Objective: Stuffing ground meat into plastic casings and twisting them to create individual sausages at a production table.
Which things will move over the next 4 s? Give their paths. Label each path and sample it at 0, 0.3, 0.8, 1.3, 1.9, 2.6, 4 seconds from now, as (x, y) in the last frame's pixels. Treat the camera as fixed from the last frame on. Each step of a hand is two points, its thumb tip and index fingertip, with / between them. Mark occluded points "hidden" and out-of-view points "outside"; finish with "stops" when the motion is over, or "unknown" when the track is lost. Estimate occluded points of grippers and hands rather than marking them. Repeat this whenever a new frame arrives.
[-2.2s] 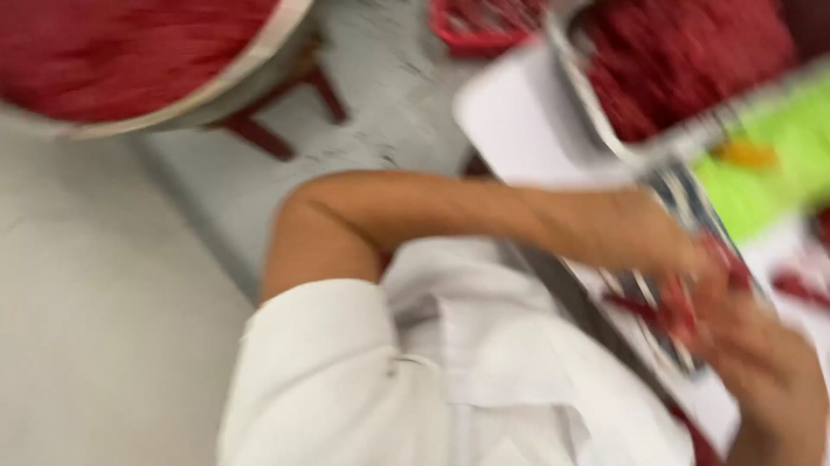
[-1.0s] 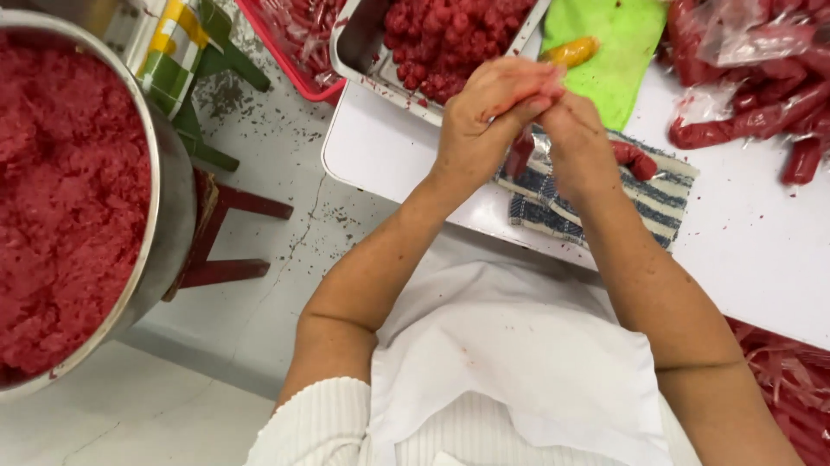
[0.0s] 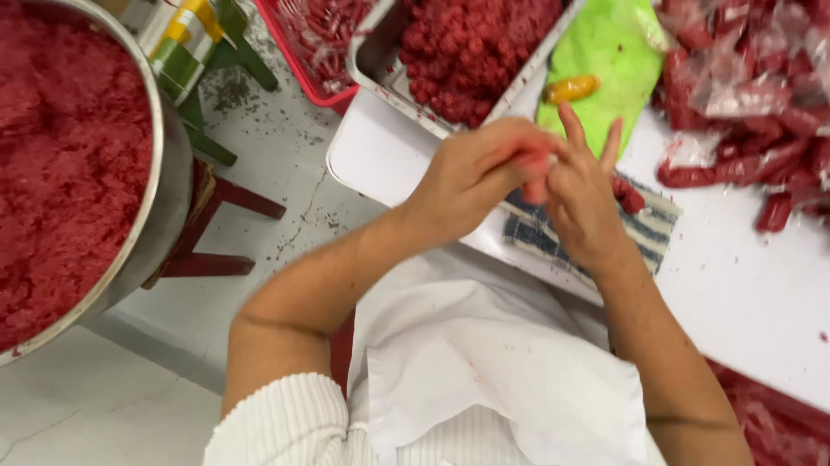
red sausage in plastic casing: (534, 184) (503, 203) (526, 271) (566, 188) (576, 242) (573, 227) hidden
blue and white striped towel: (597, 227) (597, 227) (597, 227) (597, 227) (597, 227) (597, 227) (587, 242)
left hand: (530, 157)/(538, 148) (476, 237)/(488, 258) (512, 244)/(531, 248) (578, 219)/(580, 235) (572, 262)/(570, 251) (569, 264)/(578, 224) (633, 215)/(627, 223)
right hand: (543, 192)/(523, 197) (479, 250)/(478, 246) (576, 270)/(575, 258) (583, 202)/(580, 211) (602, 262)/(584, 258) (580, 229)/(614, 213) (678, 197)/(662, 168)

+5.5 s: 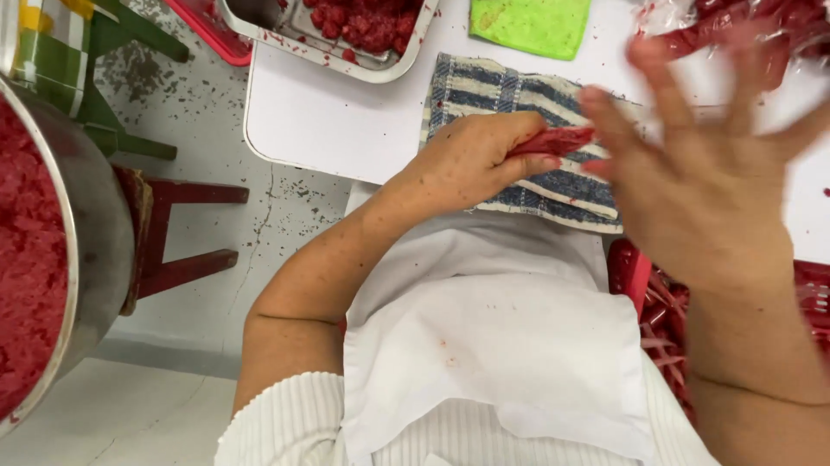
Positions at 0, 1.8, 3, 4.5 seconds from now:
red sausage in plastic casing: (551, 141) (347, 178) (544, 122) (533, 153)
left hand: (556, 157)/(522, 156) (343, 173)/(374, 194) (465, 86)/(485, 41) (548, 206)/(543, 137)
right hand: (628, 144)/(641, 105) outside (564, 114)/(550, 128) (553, 151)/(537, 161)

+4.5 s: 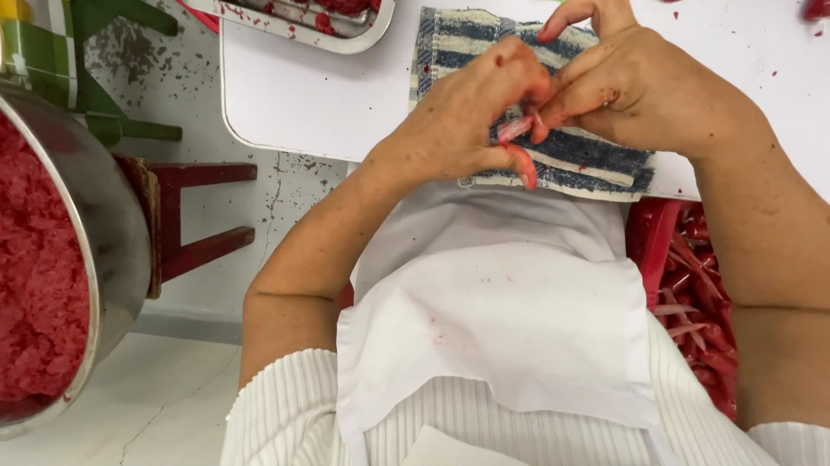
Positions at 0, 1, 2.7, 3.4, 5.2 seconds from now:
red sausage in plastic casing: (525, 124) (566, 76) hidden hidden hidden
red sausage in plastic casing: hidden hidden (660, 100) (640, 108) (600, 103)
small yellow pricking tool: hidden hidden hidden (595, 99) (494, 2)
left hand: (542, 186)/(537, 104) (531, 91)/outside unknown
right hand: (551, 117)/(532, 131) (554, 80)/(553, 60) (826, 44)/(744, 64) (760, 53)/(734, 82) (617, 97)/(624, 29)

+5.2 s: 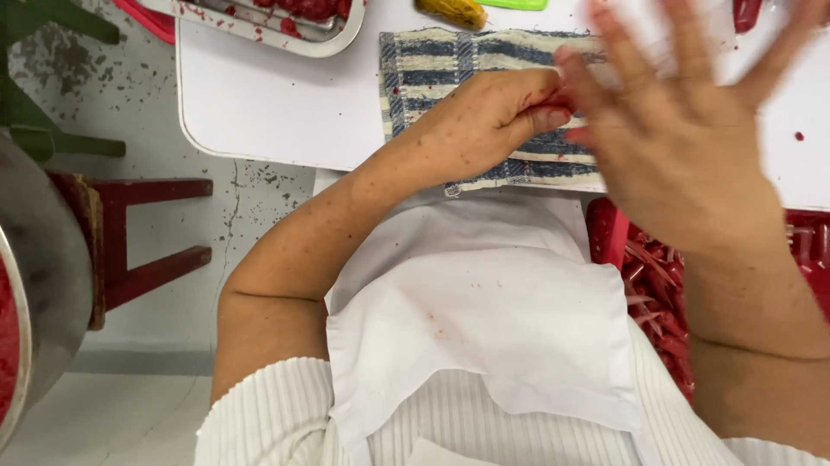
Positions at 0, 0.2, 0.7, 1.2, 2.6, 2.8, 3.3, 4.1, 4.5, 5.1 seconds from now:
red sausage in plastic casing: (558, 101) (530, 109) (444, 153) (309, 153) (546, 127) (534, 121) (512, 100) (586, 41) (577, 46) (576, 92)
small yellow pricking tool: (451, 10) (451, 10) (451, 10) (451, 10) (451, 10) (451, 10) (467, 10) (488, 10) (524, 65) (428, 9)
left hand: (556, 112)/(537, 124) (543, 116)/(510, 130) (443, 166)/(411, 174) (317, 171)/(334, 169) unknown
right hand: (572, 96)/(575, 33) (541, 77)/(546, 77) (524, 97)/(537, 106) outside (560, 108)/(563, 119) (542, 96)/(548, 113) (522, 99)/(517, 120) (639, 15)/(642, 23) (629, 25)/(630, 34) (563, 103)/(546, 79)

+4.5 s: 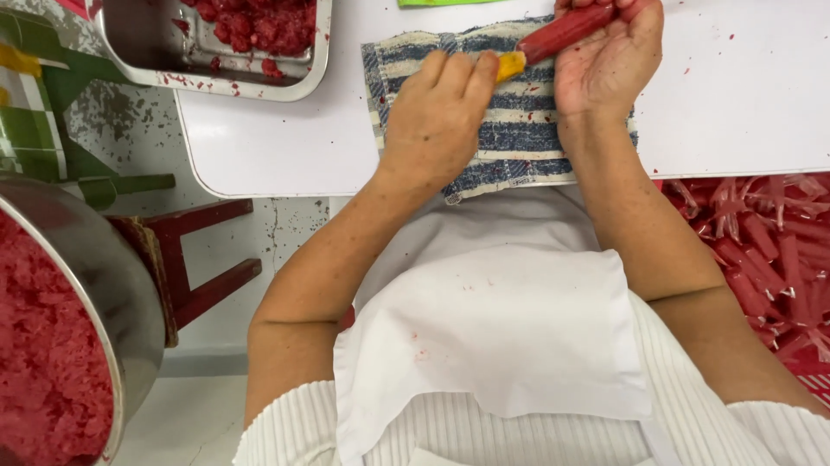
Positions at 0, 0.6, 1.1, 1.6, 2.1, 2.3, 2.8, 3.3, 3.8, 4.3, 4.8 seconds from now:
red sausage in plastic casing: (564, 32) (551, 102) (521, 99) (496, 169) (483, 104) (505, 148) (525, 86) (536, 104) (679, 217) hidden hidden
small yellow pricking tool: (507, 65) (397, 16) stops
left hand: (469, 80)/(488, 53) (462, 126)/(485, 148) (494, 176)/(504, 189) (506, 156)/(518, 140) (494, 139)/(489, 164) (508, 167)/(500, 146) (532, 168)/(517, 118) (533, 120)/(540, 122) (510, 89)/(500, 69) (519, 101)/(523, 58) (527, 89)/(536, 52)
right hand: outside/(623, 10) (535, 120)/(520, 90) (504, 165)/(499, 158) (539, 130)/(542, 118) (536, 105)/(512, 144) (526, 117)/(520, 148) (520, 109)/(526, 103) (506, 125)/(529, 76) (667, 220)/(644, 202) unknown

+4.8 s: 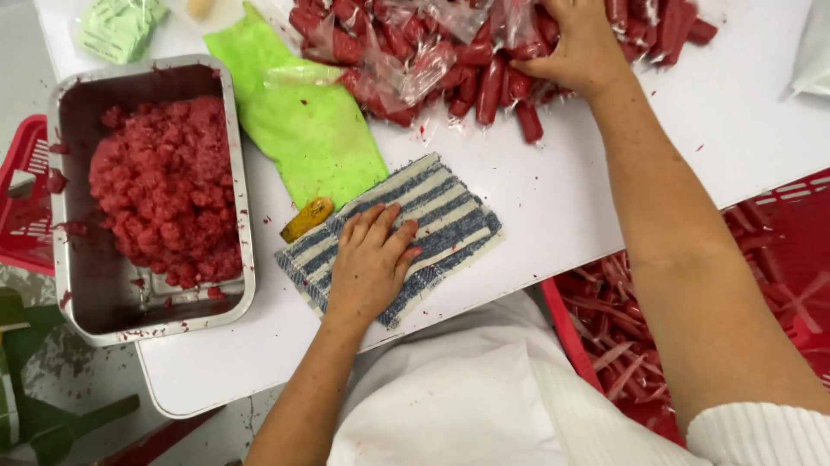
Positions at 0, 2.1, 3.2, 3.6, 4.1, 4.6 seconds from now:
red sausage in plastic casing: hidden hidden (443, 268) (390, 284) (378, 315) (389, 312)
left hand: (417, 248)/(414, 224) (410, 237)/(410, 219) (459, 292)/(418, 226) (396, 298)/(400, 295) (390, 321)/(372, 336) (396, 317)/(370, 333)
right hand: (509, 65)/outside (472, 129)/(475, 108) (440, 282)/(434, 251) (468, 259)/(474, 209) (389, 288)/(410, 294) (389, 281)/(418, 274)

